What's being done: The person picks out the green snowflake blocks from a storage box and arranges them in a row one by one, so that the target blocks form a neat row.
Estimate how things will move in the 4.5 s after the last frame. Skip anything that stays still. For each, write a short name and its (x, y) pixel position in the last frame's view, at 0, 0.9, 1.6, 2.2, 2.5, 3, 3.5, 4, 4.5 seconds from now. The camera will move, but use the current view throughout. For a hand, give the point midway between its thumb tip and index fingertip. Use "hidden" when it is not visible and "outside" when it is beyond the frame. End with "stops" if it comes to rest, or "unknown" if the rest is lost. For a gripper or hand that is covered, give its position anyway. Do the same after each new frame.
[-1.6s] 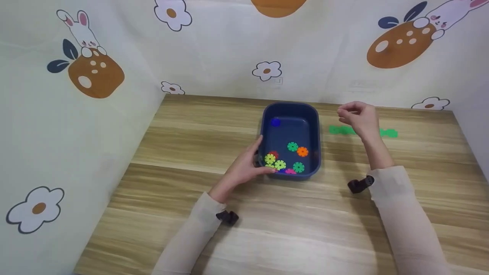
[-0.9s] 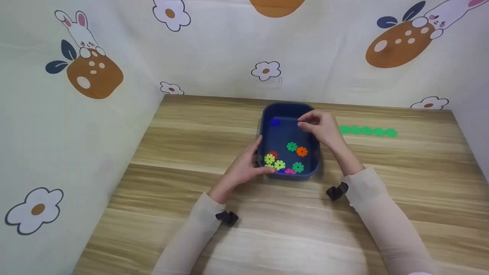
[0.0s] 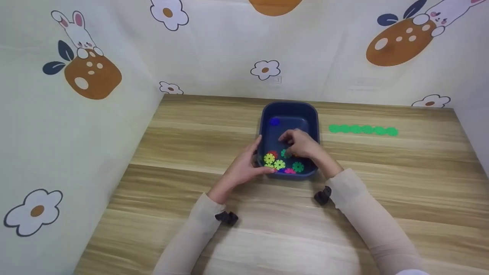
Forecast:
green snowflake block: (286, 153) (281, 154) (278, 151) (285, 134) (291, 126) (314, 112) (347, 107) (382, 110) (402, 117)
right hand: (280, 150) (278, 155) (276, 150) (283, 132) (292, 123) (316, 109) (348, 105) (384, 108) (404, 116)

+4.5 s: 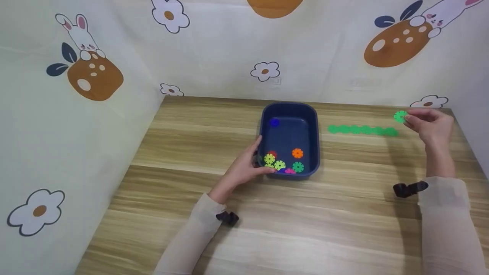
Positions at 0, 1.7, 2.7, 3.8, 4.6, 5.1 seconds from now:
green snowflake block: (400, 117) (401, 132) hidden (402, 132) stops
right hand: (402, 116) (404, 132) (373, 116) (312, 117) (289, 135) (281, 148)

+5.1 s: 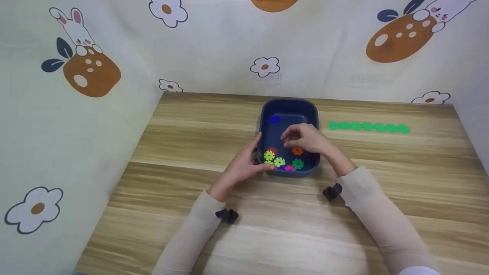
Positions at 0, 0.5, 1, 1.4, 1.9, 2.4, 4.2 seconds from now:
green snowflake block: (298, 164) (298, 164) (298, 164) (293, 166) (287, 168) (284, 153) hidden
right hand: (281, 144) (281, 155) (283, 163) (286, 169) (281, 168) (280, 150) unknown

